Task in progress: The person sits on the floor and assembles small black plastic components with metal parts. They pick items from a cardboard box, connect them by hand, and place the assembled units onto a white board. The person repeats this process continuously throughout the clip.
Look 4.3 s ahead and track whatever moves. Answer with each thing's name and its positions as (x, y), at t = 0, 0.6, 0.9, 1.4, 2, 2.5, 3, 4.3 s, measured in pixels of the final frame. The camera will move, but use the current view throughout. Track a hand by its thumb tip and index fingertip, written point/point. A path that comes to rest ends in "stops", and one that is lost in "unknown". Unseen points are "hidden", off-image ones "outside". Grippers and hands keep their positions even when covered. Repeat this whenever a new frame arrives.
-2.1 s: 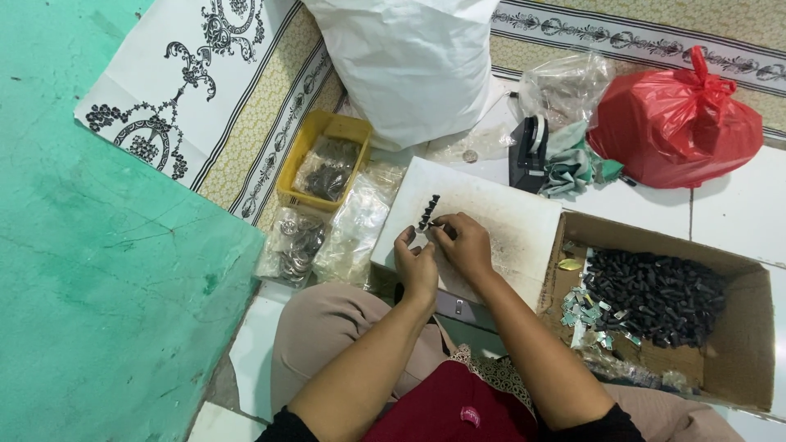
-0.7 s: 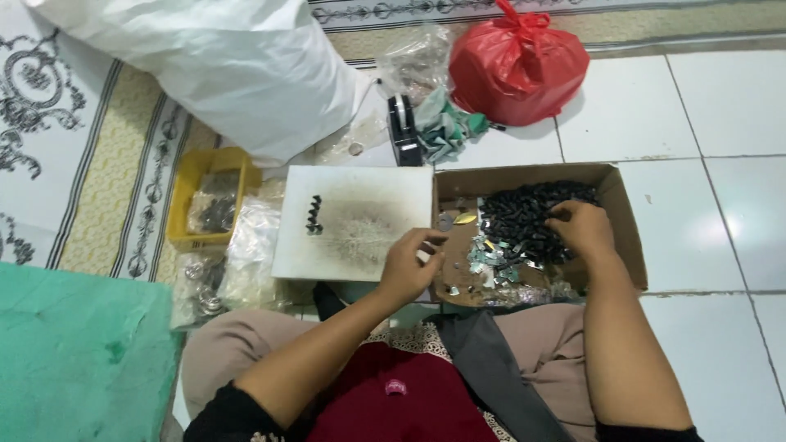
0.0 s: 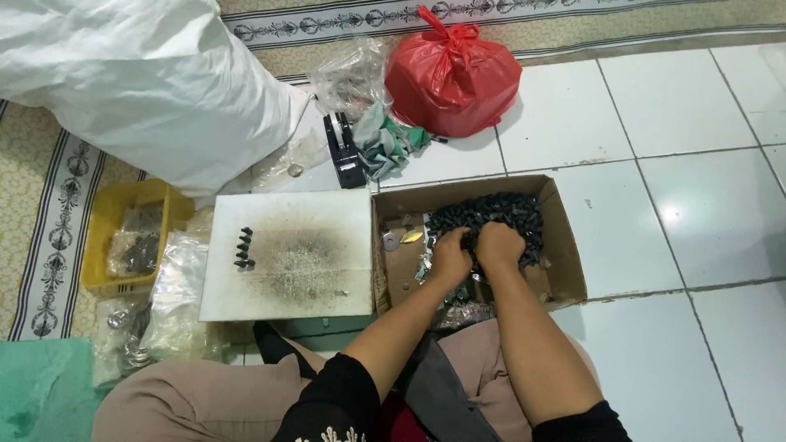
small black plastic component: hidden hidden (453, 237) (378, 266) (322, 278) (293, 287) (281, 275) (249, 256)
left hand: (464, 253)/(468, 233) (455, 255)/(452, 240) (458, 247)/(448, 238) (374, 280)/(365, 262) (307, 306)/(307, 295) (290, 294)/(291, 285) (280, 288)/(279, 281) (205, 244)/(205, 231)
right hand: (492, 244)/(489, 249) (480, 248)/(486, 248) (451, 236)/(453, 235) (379, 272)/(384, 263) (322, 279)/(325, 278) (289, 289)/(292, 286) (285, 282)/(286, 274) (252, 256)/(253, 249)

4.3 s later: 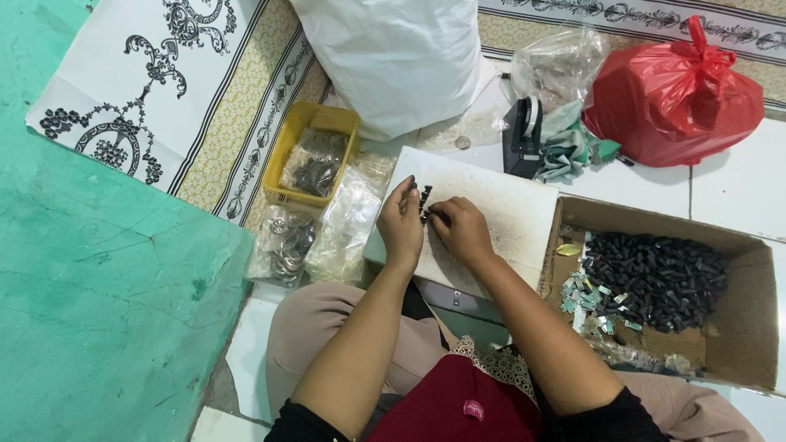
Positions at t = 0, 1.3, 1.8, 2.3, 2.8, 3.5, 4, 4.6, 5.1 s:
small black plastic component: hidden hidden hidden (641, 268) (594, 269) (537, 281) (508, 268) (462, 204) (444, 196)
left hand: (412, 191)/(409, 177) (617, 278)/(624, 270) (613, 267)/(614, 261) (649, 266)/(645, 253) (608, 290)/(597, 273) (535, 295)/(530, 284) (505, 275)/(504, 266) (454, 211)/(455, 200) (412, 184)/(406, 173)
right hand: (433, 215)/(433, 208) (644, 294)/(640, 278) (653, 285)/(648, 275) (655, 274)/(655, 268) (610, 279)/(607, 273) (559, 291)/(555, 285) (519, 275)/(518, 269) (463, 211)/(467, 200) (446, 199)/(449, 192)

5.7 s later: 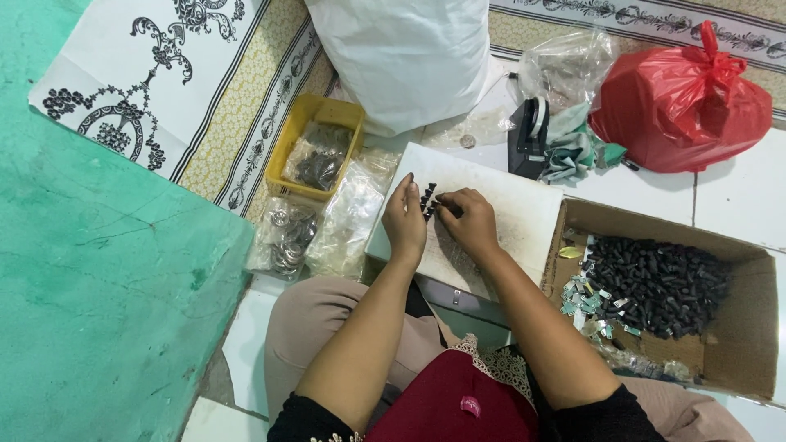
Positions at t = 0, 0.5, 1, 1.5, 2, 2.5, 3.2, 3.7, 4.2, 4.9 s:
small black plastic component: hidden hidden hidden hidden hidden (632, 270) (559, 293) (535, 278) (520, 278) (481, 246)
left hand: (412, 184)/(411, 175) (444, 190)/(442, 173) (586, 293)/(597, 281) (633, 304)/(640, 292) (627, 294)/(633, 287) (646, 273)/(625, 261) (555, 304)/(560, 292) (533, 292)/(534, 276) (517, 284)/(519, 272) (475, 255)/(478, 241)
right hand: (440, 208)/(441, 199) (511, 226)/(511, 213) (660, 311)/(660, 300) (655, 288)/(657, 289) (670, 291)/(669, 297) (639, 273)/(624, 269) (565, 297)/(564, 289) (541, 280)/(544, 272) (534, 279)/(528, 275) (481, 256)/(485, 243)

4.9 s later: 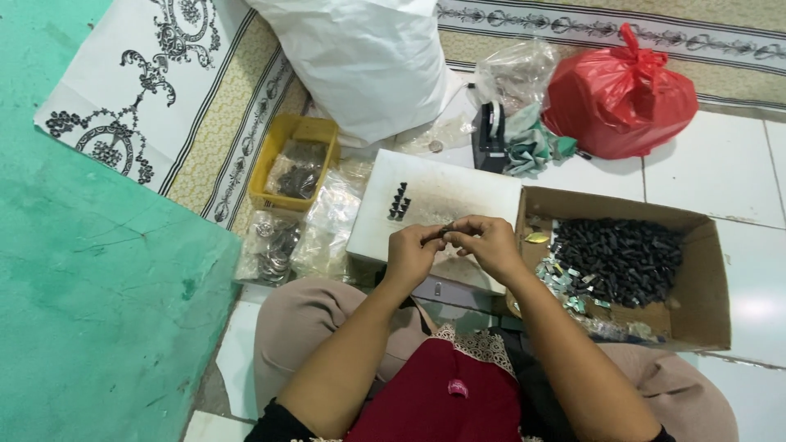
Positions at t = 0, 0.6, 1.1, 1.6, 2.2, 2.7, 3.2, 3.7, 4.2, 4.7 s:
small black plastic component: (446, 230) (413, 193) stops
small black plastic component: hidden hidden hidden hidden hidden hidden (591, 246) (555, 237) (504, 229) (472, 219)
left hand: (441, 239)/(443, 226) (383, 185)/(380, 174) (387, 182)/(383, 170) (437, 195)/(434, 178) (578, 269)/(582, 262) (584, 270)/(582, 257) (596, 245)/(590, 236) (554, 241)/(555, 230) (505, 243)/(500, 226) (471, 227)/(466, 217)
right hand: (446, 238)/(449, 227) (419, 193)/(418, 186) (420, 197)/(418, 187) (551, 228)/(553, 218) (600, 271)/(599, 262) (594, 266)/(599, 263) (597, 249)/(595, 245) (559, 237)/(557, 239) (516, 223)/(514, 221) (481, 214)/(477, 210)

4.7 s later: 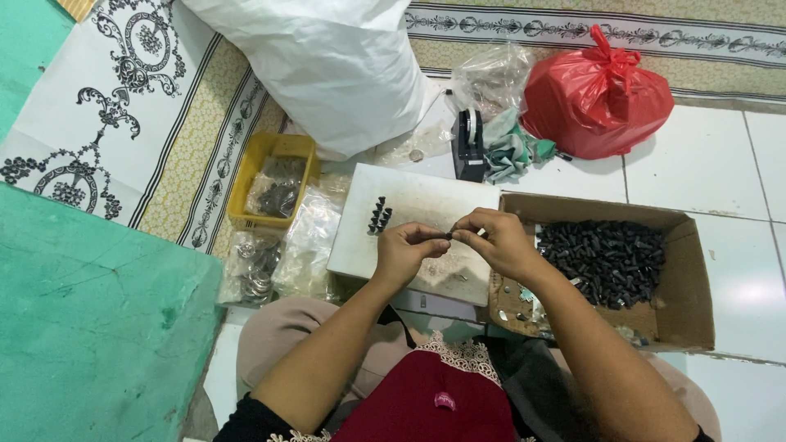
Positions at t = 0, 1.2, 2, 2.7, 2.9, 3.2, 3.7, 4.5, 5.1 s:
small black plastic component: (450, 236) (390, 203) stops
small black plastic component: hidden hidden hidden hidden hidden hidden hidden (531, 249) (463, 243)
left hand: (448, 244)/(443, 234) (368, 186)/(362, 168) (372, 188)/(367, 171) (444, 224)/(448, 207) (508, 256)/(520, 242) (553, 264)/(555, 255) (558, 264)/(552, 252) (529, 256)/(528, 251) (458, 253)/(456, 244)
right hand: (456, 232)/(453, 228) (394, 200)/(393, 193) (394, 206)/(388, 198) (571, 248)/(569, 238) (601, 268)/(600, 259) (578, 260)/(569, 249) (571, 256)/(565, 250) (536, 249)/(534, 249) (470, 242)/(468, 236)

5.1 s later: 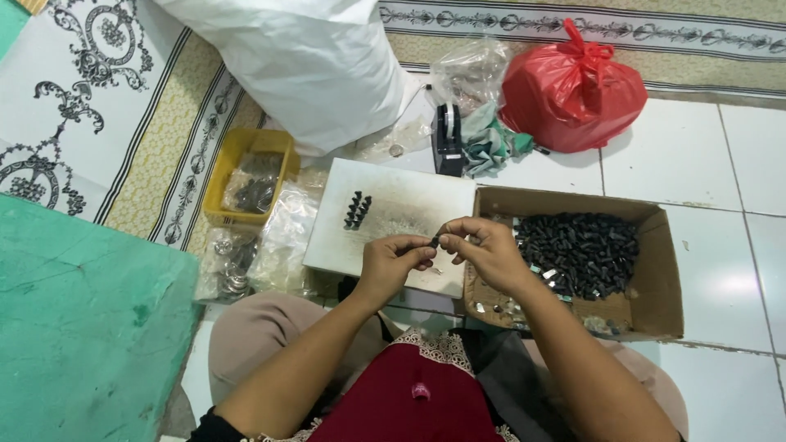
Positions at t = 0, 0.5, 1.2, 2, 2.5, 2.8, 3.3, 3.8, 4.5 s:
small black plastic component: (436, 241) (409, 234) (374, 190) (371, 197) stops
left hand: (431, 250)/(430, 242) (405, 243)/(406, 234) (352, 185)/(350, 168) (341, 174)/(347, 171) (342, 173)/(341, 166) (416, 204)/(411, 183) (535, 262)/(537, 254) (545, 259)/(544, 247) (545, 257)/(550, 239)
right hand: (441, 239)/(440, 234) (414, 234)/(409, 227) (378, 191)/(380, 184) (375, 197)/(375, 191) (422, 201)/(419, 188) (546, 243)/(543, 232) (567, 257)/(559, 244) (565, 245)/(557, 244) (565, 246)/(567, 241)

